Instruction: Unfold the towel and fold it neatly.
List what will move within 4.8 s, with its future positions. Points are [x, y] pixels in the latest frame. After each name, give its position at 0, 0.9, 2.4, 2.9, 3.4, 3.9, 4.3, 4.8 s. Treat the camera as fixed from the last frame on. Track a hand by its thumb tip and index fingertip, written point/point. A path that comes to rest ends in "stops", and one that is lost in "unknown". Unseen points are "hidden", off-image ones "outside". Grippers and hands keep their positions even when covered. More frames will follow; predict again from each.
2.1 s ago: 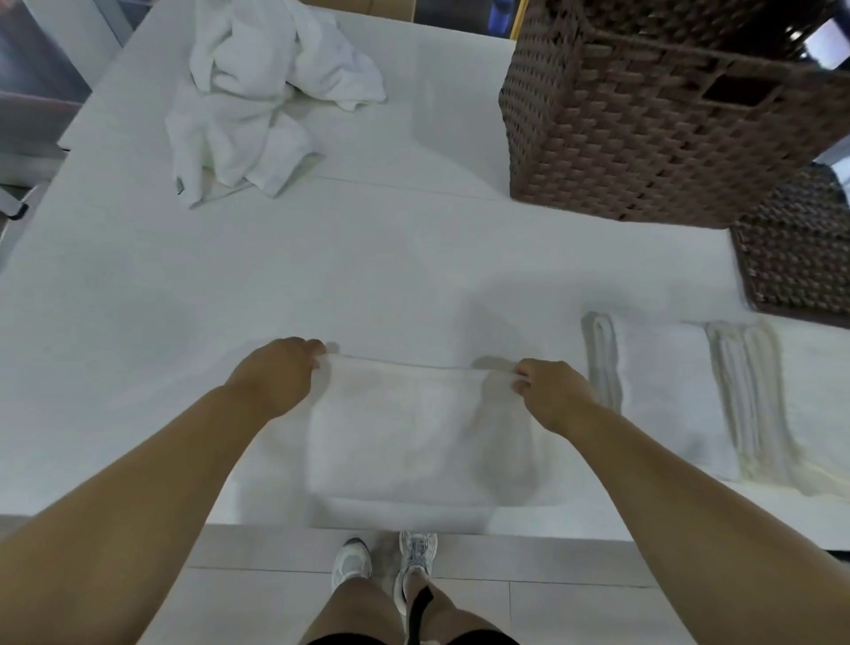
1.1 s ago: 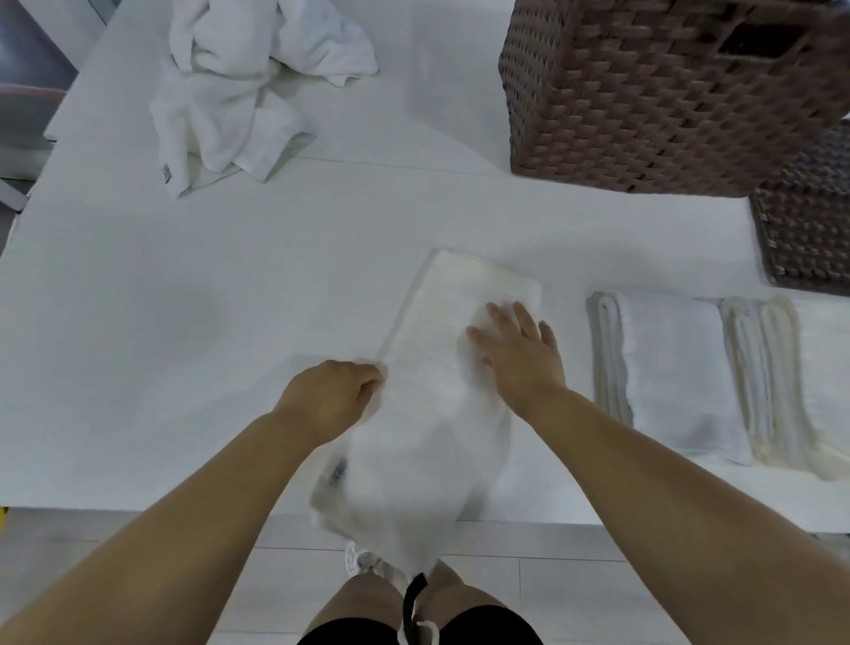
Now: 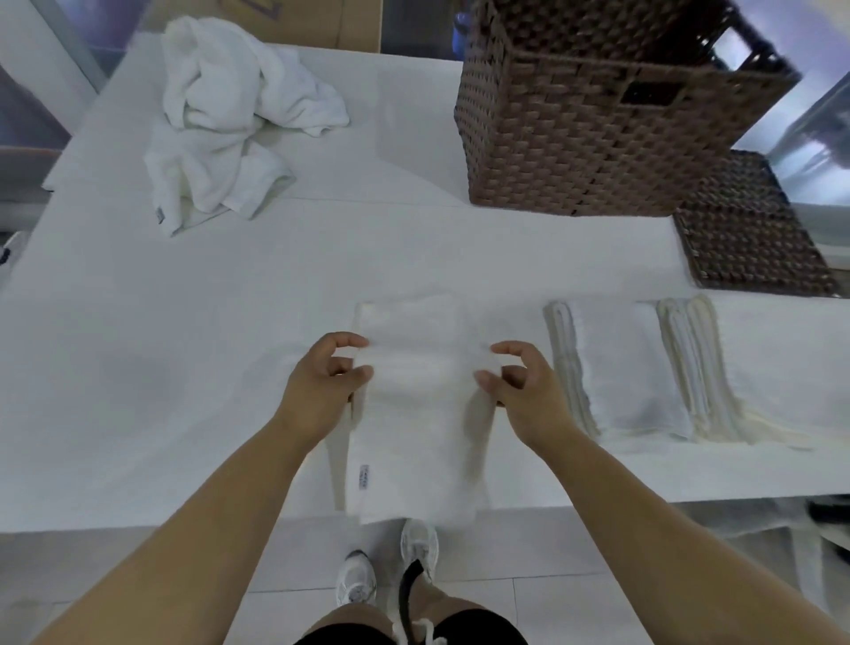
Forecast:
off-white towel with label: [418, 410] [422, 441] [524, 385] [784, 342] outside outside outside outside
left hand: [372, 368]/[369, 347] [370, 360]/[354, 331] [509, 402]/[492, 393] [806, 350]/[810, 305] outside outside outside/[831, 298] [556, 406]/[520, 383]
right hand: [476, 372]/[489, 351] [476, 370]/[496, 341] [595, 409]/[606, 365] outside outside outside outside [685, 386]/[667, 341]

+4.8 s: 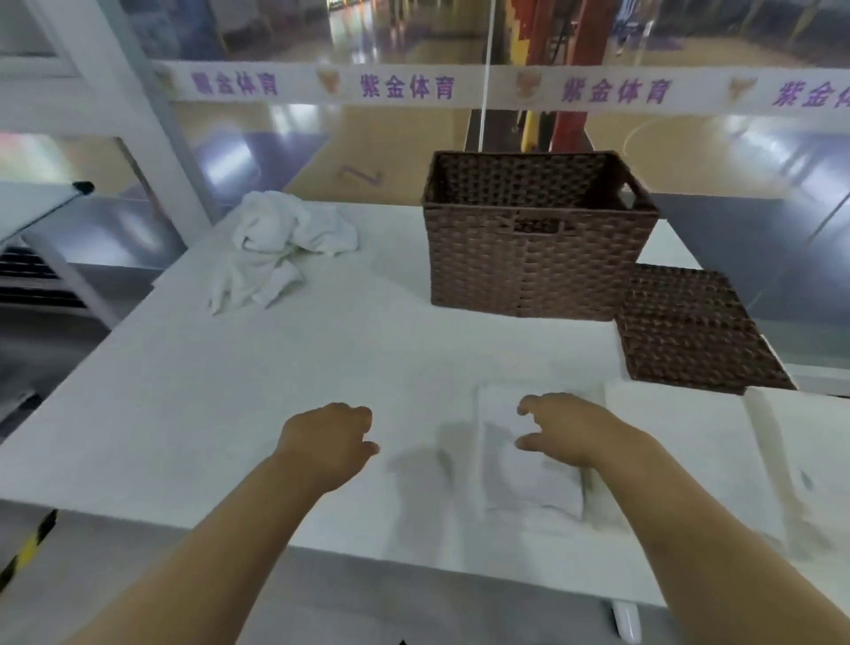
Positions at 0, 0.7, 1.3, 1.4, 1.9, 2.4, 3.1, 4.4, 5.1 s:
white towel with label: [252, 279] [252, 279] [252, 279] [252, 279] [245, 286] [256, 321] [290, 313] [333, 424] [258, 444]
left hand: [380, 432]/[368, 417] [197, 359]/[192, 357] [201, 301]/[200, 293] [207, 290]/[204, 274] [213, 298]/[224, 288] [205, 329]/[219, 325] [191, 274]/[209, 269] [290, 424]/[301, 410] [179, 467]/[205, 441]
right hand: [511, 438]/[515, 405] [324, 356]/[331, 339] [296, 303]/[308, 295] [292, 298]/[306, 291] [257, 292]/[271, 269] [284, 341]/[294, 318] [365, 247]/[364, 246] [362, 407]/[365, 382] [309, 415]/[307, 415]

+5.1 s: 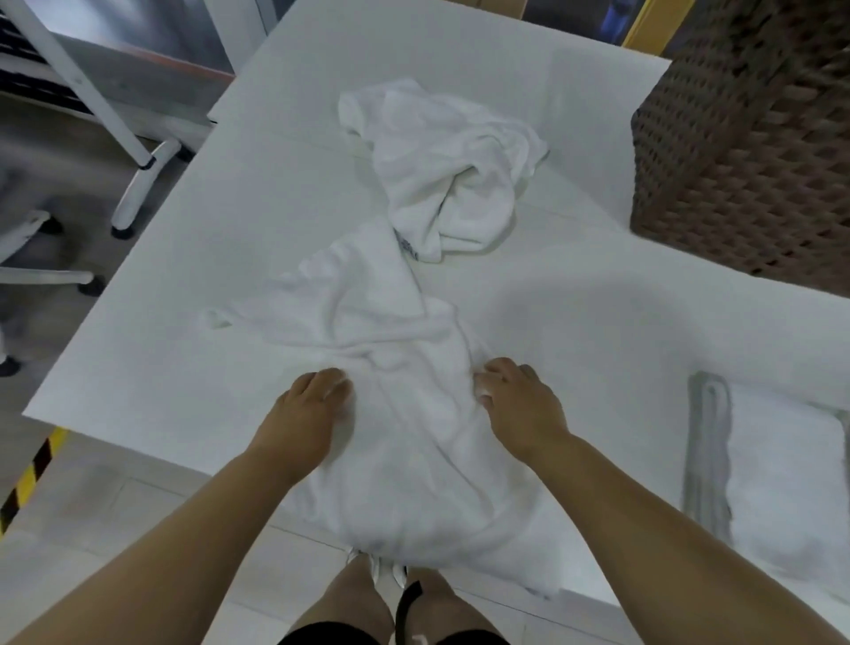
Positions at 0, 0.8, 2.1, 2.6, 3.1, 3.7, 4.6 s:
white towel with label: [405, 406] [396, 421] [348, 427] [382, 568] outside [480, 512] [538, 414]
left hand: [313, 428]/[339, 393] [309, 426]/[293, 419] [8, 243]/outside outside/[26, 272] [229, 404]/[219, 410] [386, 343]/[376, 343] [489, 396]/[491, 343]
right hand: [486, 389]/[475, 383] [503, 419]/[516, 418] [660, 437]/[740, 353] outside [778, 644]/outside [710, 472]/[706, 474] [612, 439]/[630, 384]

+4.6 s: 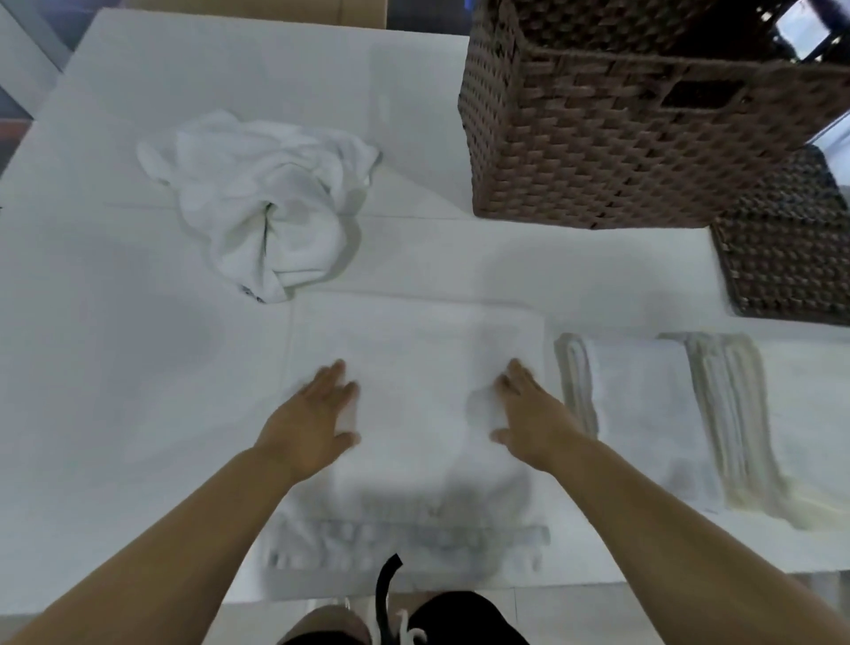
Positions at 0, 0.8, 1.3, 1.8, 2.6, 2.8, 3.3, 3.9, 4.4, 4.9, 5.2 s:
white towel with label: [414, 426] [413, 412] [406, 430] [417, 419] [412, 430] [409, 431] [392, 468] outside [356, 488] [395, 625] [399, 584]
left hand: [362, 424]/[356, 368] [342, 520]/[343, 474] [321, 470]/[345, 458] [322, 563]/[326, 534] [321, 561]/[315, 538] [321, 531]/[328, 512] [237, 433]/[238, 417] outside outside/[33, 405] outside [256, 582]/[266, 568]
right hand: [492, 426]/[501, 367] [478, 516]/[485, 481] [525, 488]/[498, 458] [516, 560]/[502, 533] [503, 512]/[516, 533] [515, 511]/[521, 510] [550, 457]/[564, 441] outside [730, 479]/[689, 444] outside [524, 561]/[517, 560]

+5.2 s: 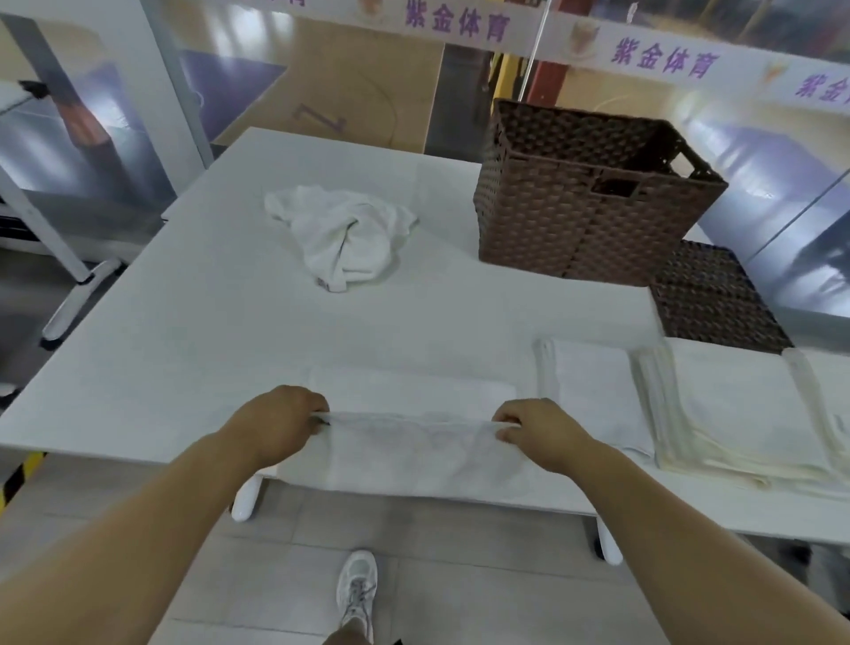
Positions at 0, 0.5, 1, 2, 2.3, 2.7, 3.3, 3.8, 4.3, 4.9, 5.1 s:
white towel with label: [412, 436] [406, 420] [404, 410] [427, 393] [434, 394] [436, 402] [449, 370] [459, 383] [439, 408] [463, 374] [512, 336]
left hand: [319, 418]/[323, 418] [344, 387]/[342, 386] [351, 360]/[342, 368] [396, 373]/[383, 386] [410, 368]/[394, 371] [408, 384]/[390, 392] [420, 370]/[425, 328] [430, 333]/[422, 313] [408, 398]/[391, 390] [436, 379]/[423, 382] [476, 331]/[459, 318]
right hand: [497, 429]/[493, 432] [479, 391]/[482, 399] [475, 368]/[486, 376] [474, 385]/[462, 354] [473, 401]/[497, 379] [473, 418]/[485, 420] [486, 383]/[494, 351] [499, 348]/[511, 343] [474, 427]/[496, 412] [497, 393]/[513, 377] [544, 358]/[559, 329]

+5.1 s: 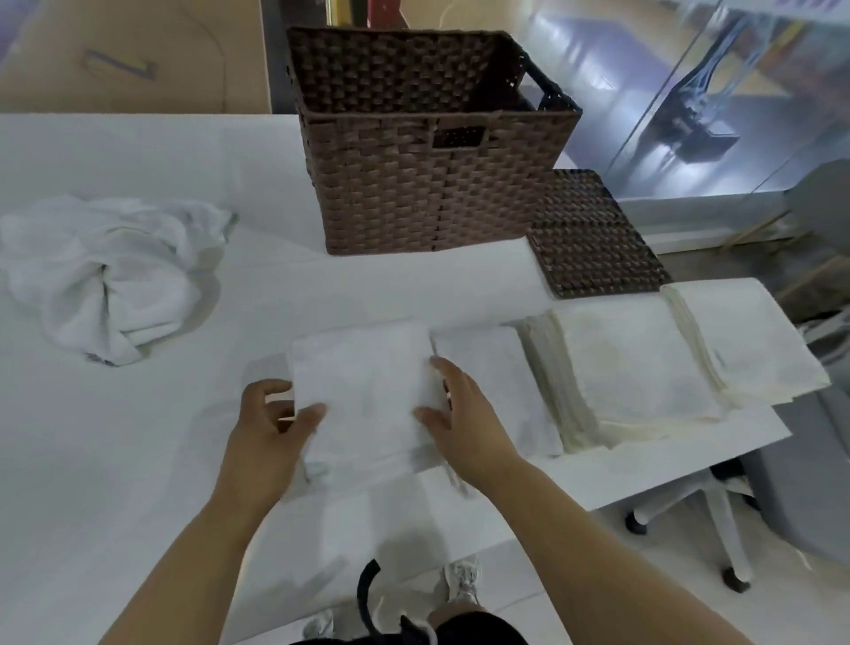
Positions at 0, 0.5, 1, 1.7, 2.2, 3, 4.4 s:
white towel with label: [368, 399] [585, 334] [626, 362] [631, 338] stops
white towel with label: [109, 273] [109, 273] [109, 273] [109, 273] [109, 273] [132, 283] [191, 441]
left hand: [321, 400]/[294, 385] [582, 326]/[589, 303] [620, 347]/[609, 330] [381, 322]/[374, 326] [128, 316]/[117, 308] outside [123, 468]/[126, 460]
right hand: [420, 402]/[431, 353] [657, 329]/[650, 292] [699, 342]/[688, 323] [492, 308]/[484, 282] [280, 304]/[283, 286] [138, 203]/[138, 210] [302, 403]/[312, 386]

